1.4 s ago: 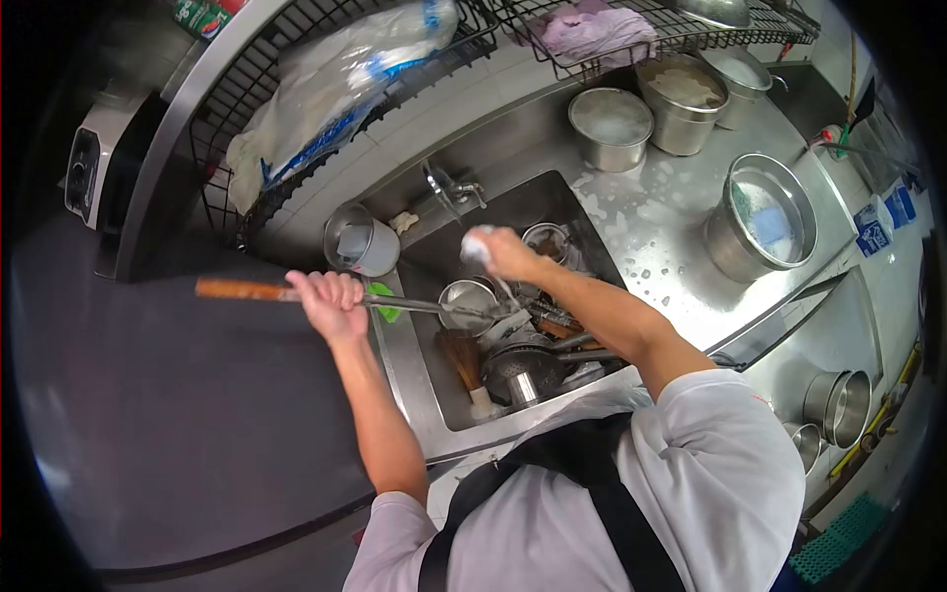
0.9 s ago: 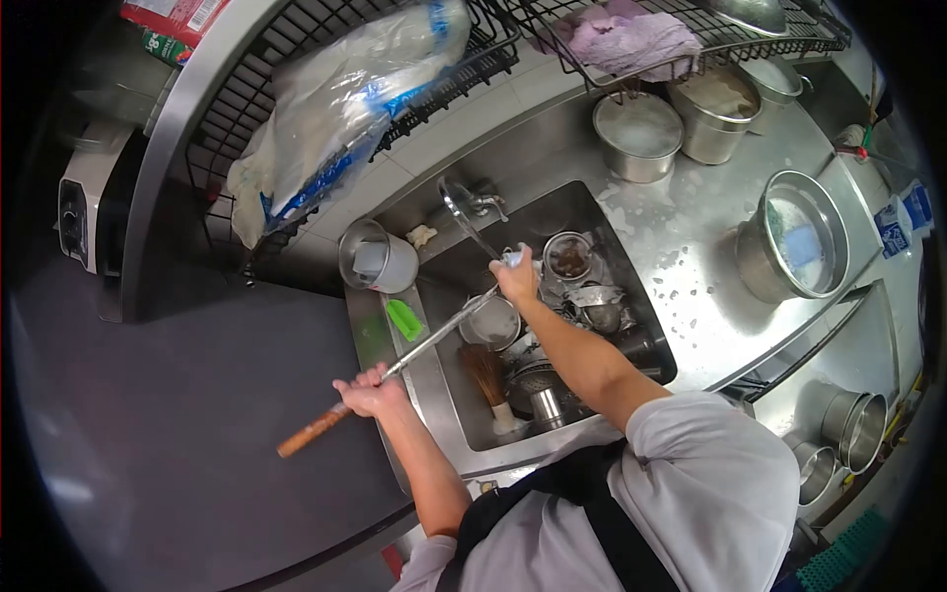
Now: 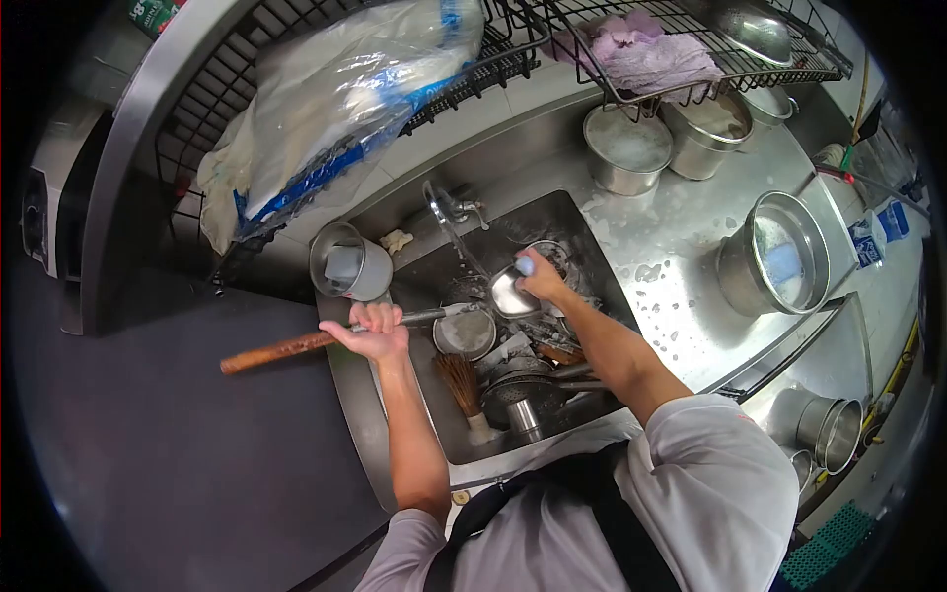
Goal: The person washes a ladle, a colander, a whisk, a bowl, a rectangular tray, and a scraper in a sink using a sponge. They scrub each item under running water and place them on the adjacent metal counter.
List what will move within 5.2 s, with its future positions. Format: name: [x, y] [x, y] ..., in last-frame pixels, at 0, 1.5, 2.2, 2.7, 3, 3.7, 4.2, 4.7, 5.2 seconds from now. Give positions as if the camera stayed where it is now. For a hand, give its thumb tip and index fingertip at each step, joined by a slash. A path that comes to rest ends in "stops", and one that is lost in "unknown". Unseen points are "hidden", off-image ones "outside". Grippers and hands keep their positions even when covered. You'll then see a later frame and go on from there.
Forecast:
long steel ladle with wooden handle: [402, 320] [527, 272] [411, 267] [427, 261] [468, 248] [702, 373] hidden hidden hidden
left hand: [316, 328]/[365, 328] [461, 214]/[473, 229] [221, 285]/[255, 297] [244, 304]/[270, 326] [337, 253]/[351, 274] [470, 227]/[482, 226] [550, 279]/[549, 290] [551, 320]/[534, 334] [496, 357]/[491, 358]
right hand: [517, 285]/[519, 255] [702, 195]/[697, 191] [432, 284]/[437, 274] [452, 276]/[439, 273] [449, 264]/[439, 248] [715, 439]/[695, 455] unknown

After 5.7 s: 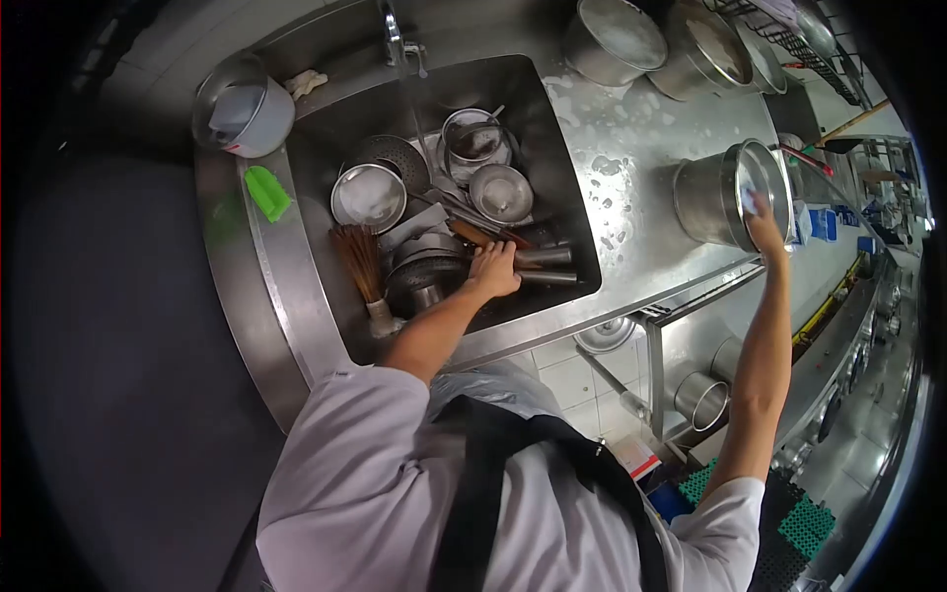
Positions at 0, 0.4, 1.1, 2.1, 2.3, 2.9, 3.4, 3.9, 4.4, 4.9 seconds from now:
blue scouring sponge: [750, 201] [755, 196] [766, 183] [431, 171] [415, 116] [453, 139] [454, 145] [416, 88] [439, 133] [425, 116]
perforated steel colander with handle: [426, 269] [426, 269] [414, 186] [401, 168] [436, 149] [391, 159] [399, 168] [406, 137] [402, 109] [479, 146]
left hand: [515, 275]/[511, 251] [534, 286]/[542, 271] [368, 91]/[368, 117] [254, 180]/[279, 190] [281, 146]/[303, 160] [251, 139]/[274, 157] [283, 95]/[302, 124] [268, 137]/[300, 155] [285, 136]/[311, 154] [397, 80]/[410, 91]
right hand: [745, 203]/[745, 188] [732, 201]/[728, 200] [802, 212]/[774, 142] [442, 208]/[419, 175] [393, 145]/[393, 109] [437, 175]/[430, 138] [461, 176]/[447, 153] [411, 103]/[410, 75] [443, 115]/[429, 128] [416, 139]/[428, 90]

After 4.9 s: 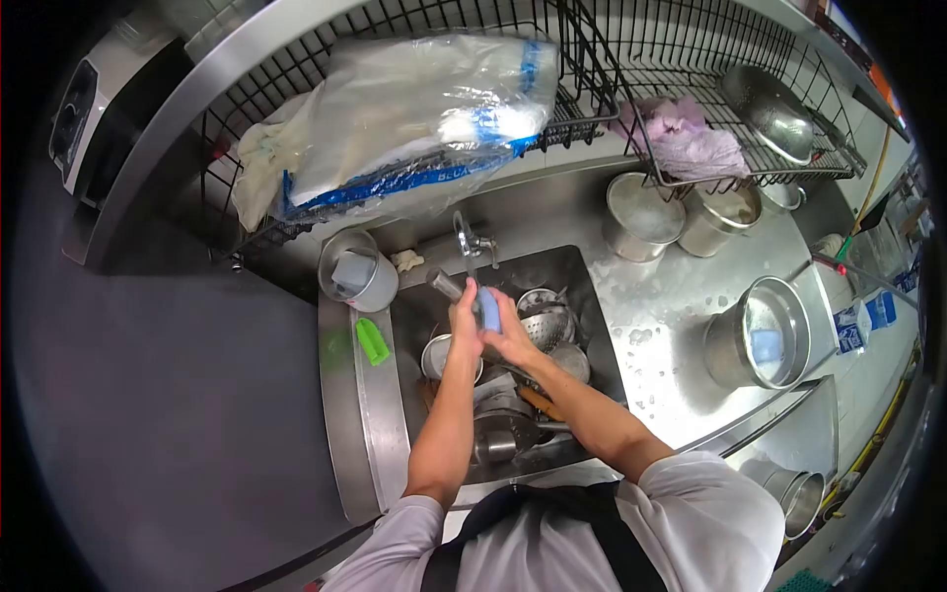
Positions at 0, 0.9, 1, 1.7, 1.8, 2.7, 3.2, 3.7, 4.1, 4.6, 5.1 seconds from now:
blue scouring sponge: [488, 309] [472, 289] [466, 283] [593, 289] [707, 291] [768, 346] stops
perforated steel colander with handle: [539, 326] [498, 395] [502, 397] [538, 354] [536, 349] [478, 327] [461, 298] [483, 317] [543, 448] outside hidden
left hand: [469, 281]/[480, 288] [442, 299]/[494, 319] [452, 300]/[496, 330] [508, 282]/[508, 281] [506, 273]/[505, 274] [352, 302]/[380, 303] [327, 362]/[366, 346] [370, 289]/[382, 302] [580, 375]/[564, 371] outside [647, 565]/[661, 543]
right hand: [481, 327]/[490, 290] [456, 315]/[446, 281] [453, 309]/[446, 278] [577, 300]/[595, 277] [689, 294]/[705, 281] [467, 312]/[459, 302] [490, 248]/[483, 259] [537, 316]/[536, 303] [585, 434]/[618, 382] unknown

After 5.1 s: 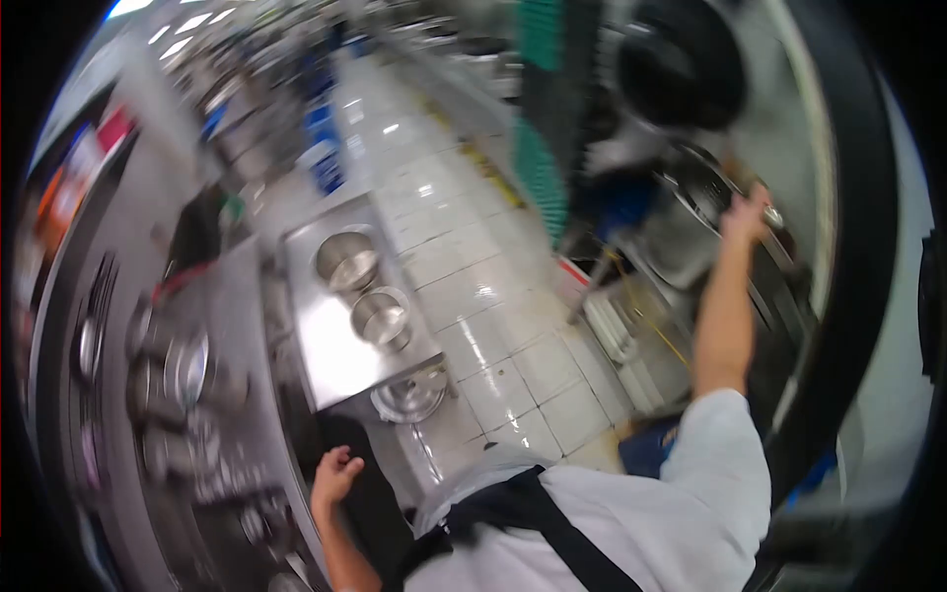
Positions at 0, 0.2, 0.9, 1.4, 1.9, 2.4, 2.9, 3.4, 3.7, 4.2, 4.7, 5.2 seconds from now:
blue scouring sponge: [199, 369] [199, 369] [199, 369] [180, 379] [159, 391] [206, 583] [186, 561] [238, 585] outside [256, 585] [238, 585] outside
perforated steel colander with handle: [338, 570] [338, 570] [338, 570] [338, 570] [292, 575] [263, 558] [259, 545] [258, 563] [256, 570] [274, 578] [264, 571] [255, 581]
left hand: [360, 463]/[346, 449] [338, 501]/[325, 498] [304, 519]/[304, 515] [311, 516]/[298, 507] [222, 558]/[231, 562] [193, 581]/[207, 577] outside outside outside outside outside outside
right hand: [760, 188]/[761, 193] [726, 138]/[726, 139] [219, 429]/[214, 433] [206, 386]/[210, 379] [162, 400]/[155, 380] outside/[196, 577] [185, 570]/[185, 563] [229, 587]/[238, 588] outside [260, 581]/[247, 588] [234, 579]/[233, 583] [252, 589]/outside

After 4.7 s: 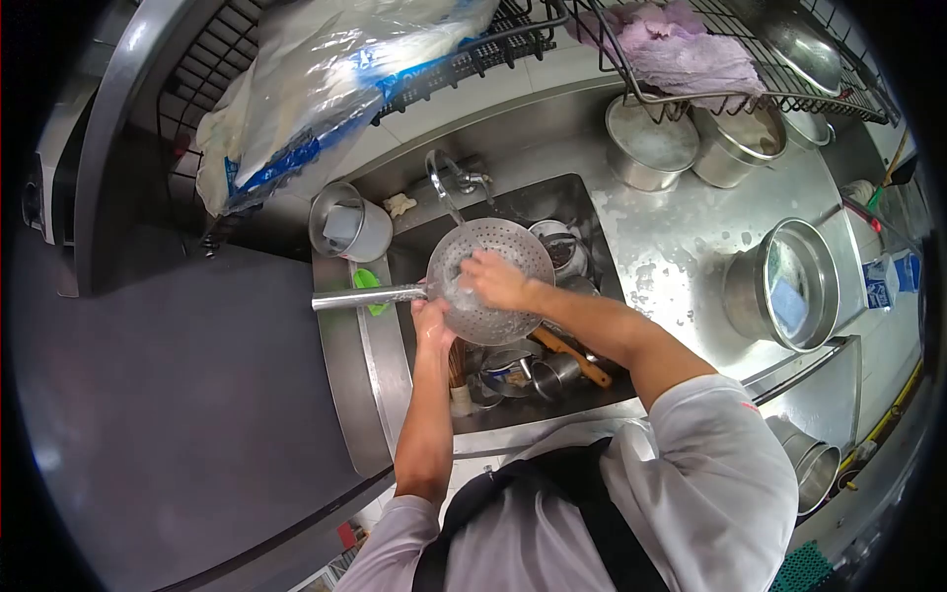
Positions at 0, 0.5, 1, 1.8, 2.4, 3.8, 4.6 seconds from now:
blue scouring sponge: [468, 281] [457, 309] [498, 224] [499, 233] [501, 279] [506, 234] [479, 217]
perforated steel colander with handle: [490, 280] [470, 259] [475, 275] [485, 296] [450, 275] [527, 326] [520, 313]
left hand: [450, 304]/[439, 275] [436, 294]/[420, 267] [440, 305]/[427, 275] [447, 270]/[456, 275] [421, 292]/[433, 282] [517, 280]/[517, 277] [501, 268]/[495, 264]
right hand: [479, 284]/[469, 280] [473, 323]/[457, 309] [506, 270]/[487, 236] [490, 263]/[491, 236] [493, 283]/[505, 271] [509, 210]/[484, 221] [463, 210]/[451, 219]

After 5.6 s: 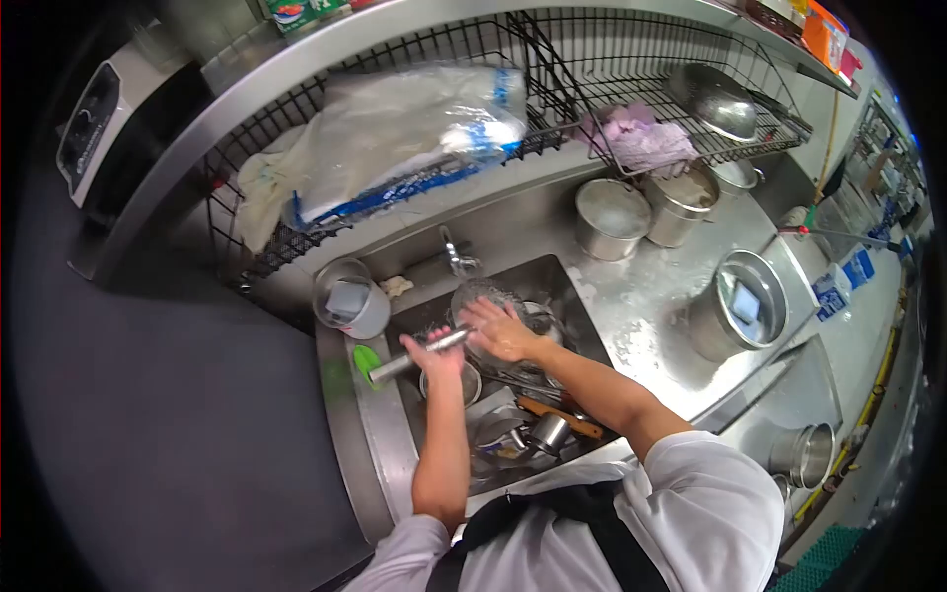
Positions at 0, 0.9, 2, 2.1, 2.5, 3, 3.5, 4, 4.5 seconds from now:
perforated steel colander with handle: [488, 318] [497, 318] [580, 436] [624, 463] outside hidden hidden hidden hidden
left hand: [399, 337]/[429, 337] [399, 282]/[415, 298] [630, 478]/[641, 472] [657, 514]/[667, 509] outside unknown
right hand: [476, 338]/[471, 310] [532, 310]/[535, 300] [676, 544]/[704, 515] [669, 569]/[698, 542] outside unknown

